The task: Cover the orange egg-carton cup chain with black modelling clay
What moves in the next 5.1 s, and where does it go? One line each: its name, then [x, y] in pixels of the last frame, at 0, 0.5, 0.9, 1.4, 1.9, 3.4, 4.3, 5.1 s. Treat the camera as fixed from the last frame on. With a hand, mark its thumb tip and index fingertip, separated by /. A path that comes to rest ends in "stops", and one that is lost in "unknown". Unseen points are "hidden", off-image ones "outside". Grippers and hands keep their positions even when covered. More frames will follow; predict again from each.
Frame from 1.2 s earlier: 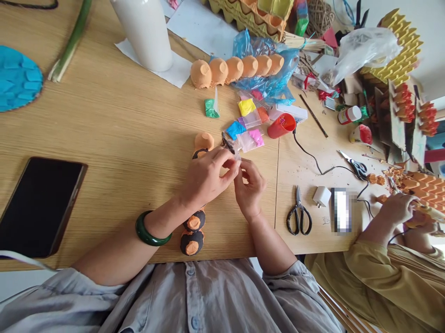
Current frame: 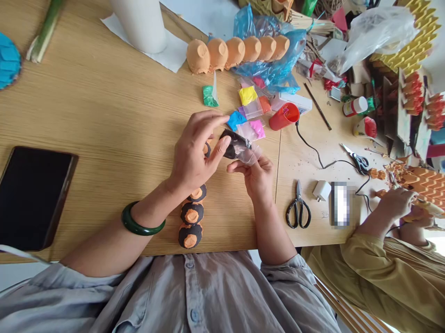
small clear bag of black clay: [238, 147] [241, 146] [234, 150] [237, 151] [237, 145] [242, 156] [230, 146] [227, 145]
left hand: [230, 138]/[229, 128] [237, 143]/[228, 155] [233, 134]/[225, 145] [228, 134]/[226, 132] [227, 153]/[230, 151] [230, 157]/[238, 157] [234, 150]/[223, 154] [227, 145]/[221, 148]
right hand: [246, 146]/[238, 152] [248, 148]/[243, 152] [244, 148]/[236, 152] [251, 148]/[245, 141] [240, 154]/[237, 150] [247, 147]/[246, 149] [234, 159]/[233, 156] [237, 158]/[236, 157]

